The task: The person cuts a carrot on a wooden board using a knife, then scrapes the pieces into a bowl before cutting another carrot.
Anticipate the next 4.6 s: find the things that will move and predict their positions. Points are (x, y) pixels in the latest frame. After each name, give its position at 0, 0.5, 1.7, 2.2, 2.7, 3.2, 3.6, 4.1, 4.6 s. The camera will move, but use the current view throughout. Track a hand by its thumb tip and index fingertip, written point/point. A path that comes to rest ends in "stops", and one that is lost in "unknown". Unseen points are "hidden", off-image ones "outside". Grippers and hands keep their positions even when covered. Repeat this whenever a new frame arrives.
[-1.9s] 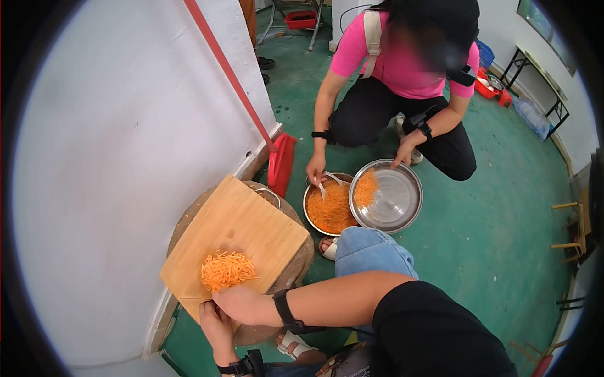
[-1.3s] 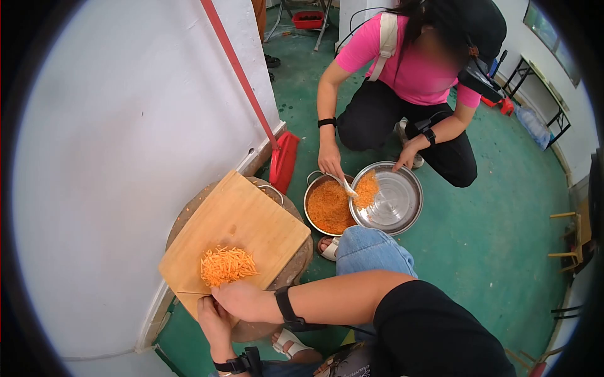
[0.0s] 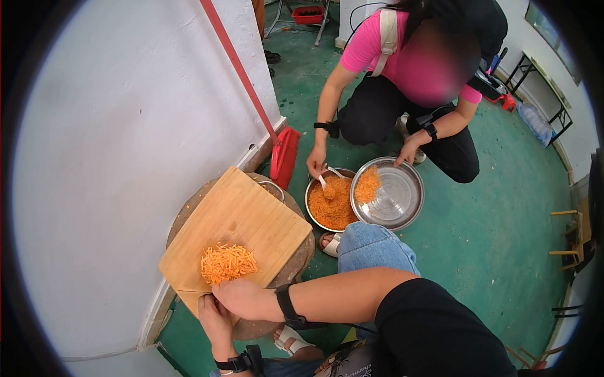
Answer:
black kitchen knife: (200, 292) (202, 291) (200, 280) (202, 287) stops
right hand: (224, 299)/(224, 294) (228, 296)/(227, 292) (230, 280)/(228, 278) (231, 286)/(228, 283) (232, 288)/(229, 285) (233, 290)/(230, 287) (229, 285)/(228, 282) (224, 290)/(224, 286) (225, 293)/(228, 290)

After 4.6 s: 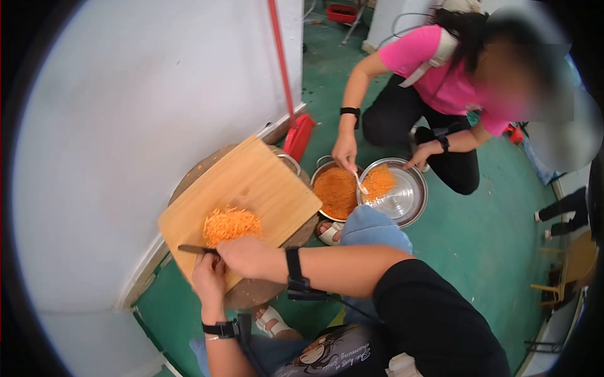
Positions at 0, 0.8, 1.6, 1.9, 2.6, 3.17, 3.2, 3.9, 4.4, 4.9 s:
right hand: (227, 259)/(229, 256) (229, 257)/(229, 253) (237, 253)/(234, 249) (236, 249)/(235, 245) (238, 252)/(236, 249) (233, 254)/(231, 250) (233, 254)/(231, 250) (238, 256)/(236, 252) (232, 254)/(231, 251) (230, 258)/(230, 254)

